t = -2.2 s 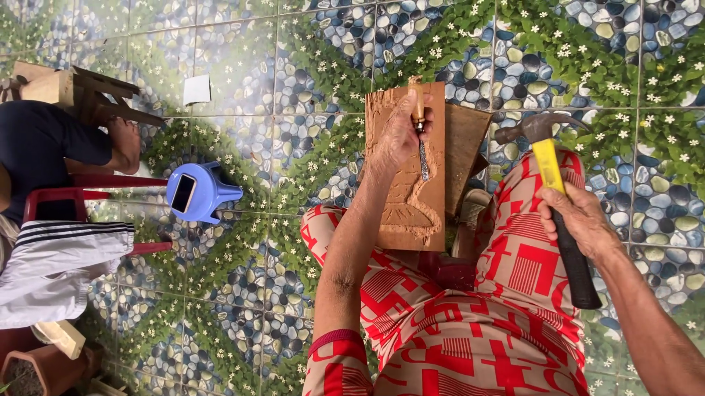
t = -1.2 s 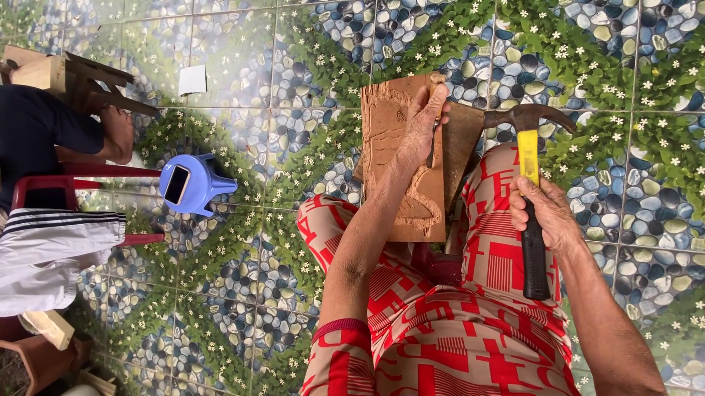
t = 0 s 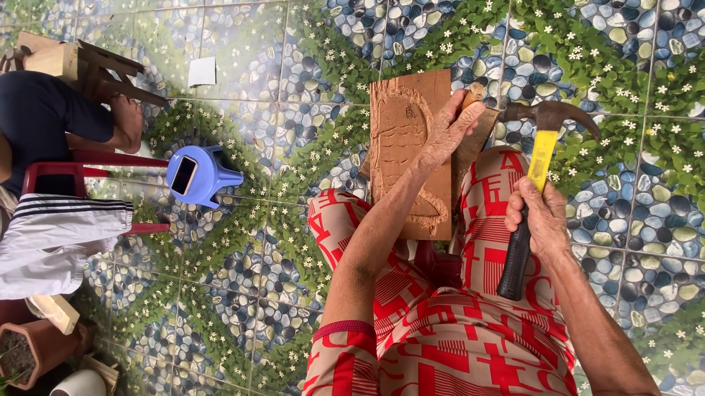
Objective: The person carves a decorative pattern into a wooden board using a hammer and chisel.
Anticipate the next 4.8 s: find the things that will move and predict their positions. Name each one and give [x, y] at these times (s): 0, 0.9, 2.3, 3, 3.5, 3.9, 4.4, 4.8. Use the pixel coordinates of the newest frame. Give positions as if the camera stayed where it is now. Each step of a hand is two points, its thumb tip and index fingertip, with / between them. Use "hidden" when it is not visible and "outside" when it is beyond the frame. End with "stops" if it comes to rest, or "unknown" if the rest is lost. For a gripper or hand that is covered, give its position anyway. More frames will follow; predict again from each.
claw hammer with yellow and black handle: [533, 187] [573, 139] [596, 118] [593, 118] [584, 121] [587, 111] [569, 144] [581, 103]
left hand: [482, 104]/[479, 100] [490, 113]/[480, 104] [491, 115]/[481, 105] [487, 113]/[477, 104] [483, 113]/[472, 107] [478, 112]/[468, 106] [464, 110]/[459, 98] [486, 130]/[473, 107]
right hand: [526, 180]/[520, 186] [553, 134]/[550, 144] [576, 120]/[577, 128] [571, 122]/[574, 124] [568, 123]/[570, 133] [569, 115]/[567, 119] [547, 150]/[559, 160] [562, 110]/[559, 113]

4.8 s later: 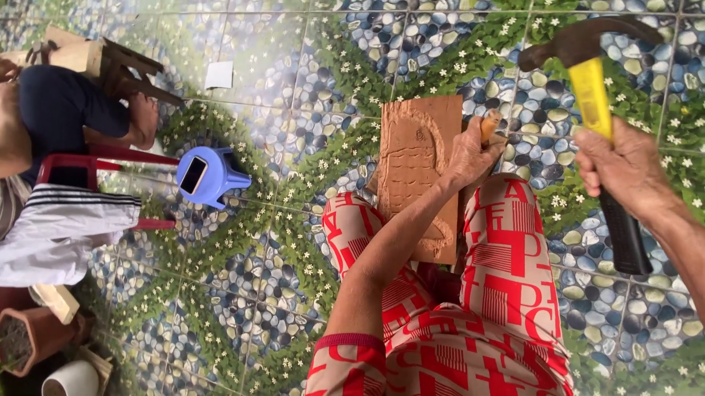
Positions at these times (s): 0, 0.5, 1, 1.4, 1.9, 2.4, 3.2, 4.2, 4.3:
claw hammer with yellow and black handle: [599, 130] [585, 156] [602, 135] [593, 145] [596, 142] [583, 159] [589, 149] [600, 146] [599, 146]
left hand: [500, 148]/[489, 125] [494, 144]/[487, 121] [498, 141]/[485, 122] [498, 141]/[487, 122] [494, 141]/[484, 121] [496, 137]/[485, 124] [488, 141]/[479, 127] [494, 137]/[485, 123] [493, 138]/[486, 126]
right hand: [579, 135]/[576, 137] [565, 156]/[569, 164] [583, 137]/[579, 139] [573, 147]/[572, 150] [579, 146]/[578, 150] [565, 161]/[565, 160] [571, 150]/[569, 156] [581, 149]/[583, 153] [582, 150]/[582, 153]

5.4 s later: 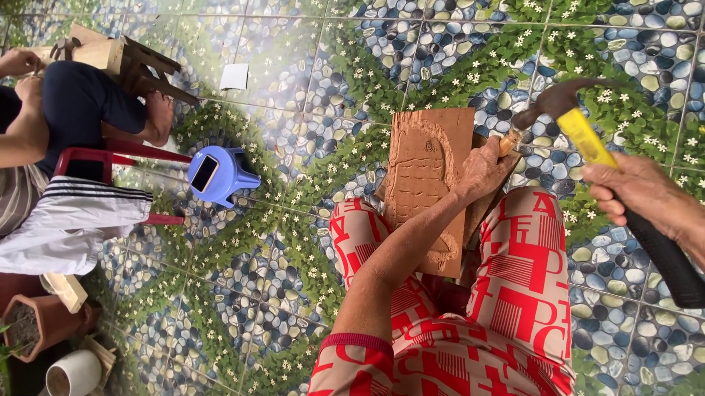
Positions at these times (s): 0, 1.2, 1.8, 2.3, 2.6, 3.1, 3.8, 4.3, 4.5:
claw hammer with yellow and black handle: [608, 176] [615, 172] [597, 185] [595, 182] [604, 178] [607, 180] [610, 177] [617, 171] [597, 183]
left hand: [513, 158]/[502, 151] [512, 161]/[502, 152] [517, 156]/[503, 147] [510, 149]/[499, 136] [516, 158]/[503, 146] [513, 164]/[503, 148] [513, 163]/[505, 151] stops
right hand: [589, 169]/[587, 178] [596, 164]/[594, 167] [576, 181]/[579, 192] [576, 179]/[580, 192] [584, 177]/[581, 186] [590, 174]/[591, 189] [596, 171]/[593, 183] [601, 163]/[598, 170] [586, 176]/[581, 189]

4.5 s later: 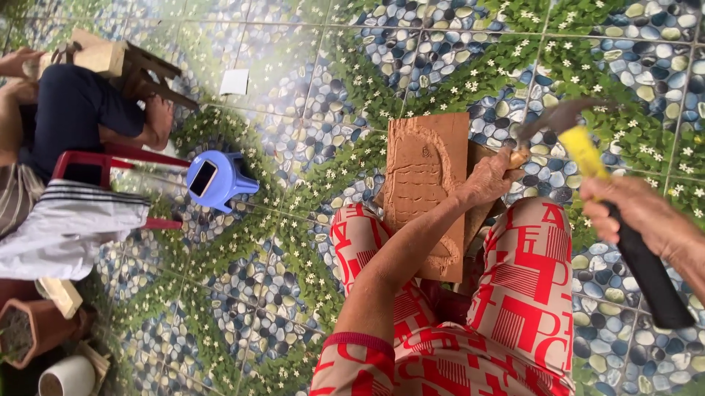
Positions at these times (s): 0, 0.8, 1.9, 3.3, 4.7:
claw hammer with yellow and black handle: [603, 192] [628, 178] [625, 177] [612, 162] [616, 164]
wooden-handled chisel: [502, 169] [501, 166] [498, 168] [486, 165] [483, 157]
left hand: [517, 173]/[513, 160] [517, 172]/[506, 158] [516, 172]/[504, 161] [502, 164]/[489, 156] [501, 150]/[489, 148]
right hand: [592, 185]/[586, 197] [615, 168]/[610, 180] [612, 161]/[607, 172] [598, 145]/[593, 155] [599, 153]/[595, 163]

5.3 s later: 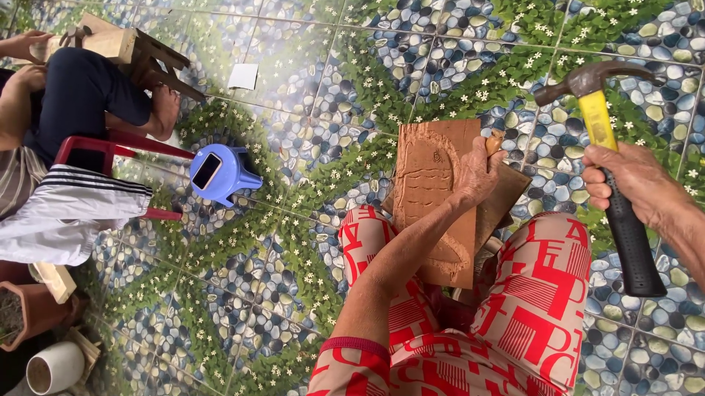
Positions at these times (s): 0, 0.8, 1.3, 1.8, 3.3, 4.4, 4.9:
claw hammer with yellow and black handle: [607, 162] [604, 161] [582, 166] [590, 159] [586, 145] [579, 163] [590, 144]
left hand: [501, 153]/[488, 150] [493, 151]/[481, 145] [497, 155]/[485, 150] [496, 156]/[485, 151] [485, 153]/[474, 149] stops
right hand: [590, 151]/[588, 158] [587, 154]/[586, 160] [565, 158]/[565, 164] [571, 151]/[575, 162] [564, 137]/[566, 150] [552, 158]/[555, 170] [568, 137]/[573, 149]

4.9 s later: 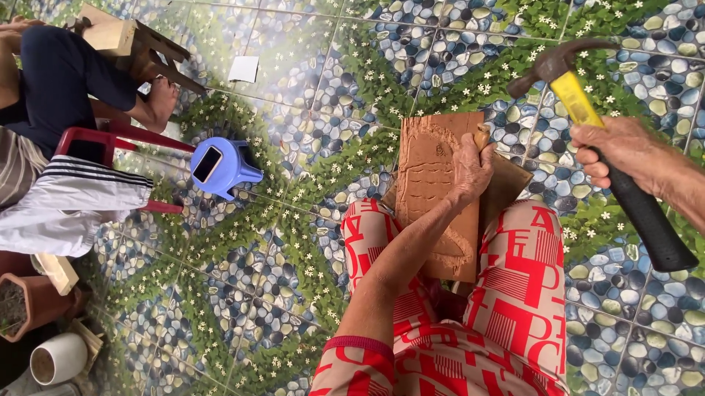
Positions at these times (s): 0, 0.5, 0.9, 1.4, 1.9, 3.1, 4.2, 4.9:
claw hammer with yellow and black handle: [597, 139] [613, 109] [612, 102] [614, 108] [592, 134] [592, 116] [589, 159] [578, 151]
wooden-handled chisel: [475, 154] [474, 157] [473, 160] [475, 158] [474, 158] [475, 162] [476, 166] [475, 173]
left hand: [490, 145]/[477, 142] [488, 149]/[476, 149] [487, 152]/[477, 150] [490, 151]/[478, 148] [487, 150]/[475, 148] [489, 155]/[479, 152] [486, 148]/[484, 157] [485, 164]/[480, 158]
right hand: [575, 132]/[579, 144] [592, 101]/[590, 107] [590, 96]/[589, 106] [590, 99]/[594, 111] [569, 125]/[571, 137] [571, 115]/[572, 121] [565, 152]/[573, 164] [546, 147]/[560, 162]

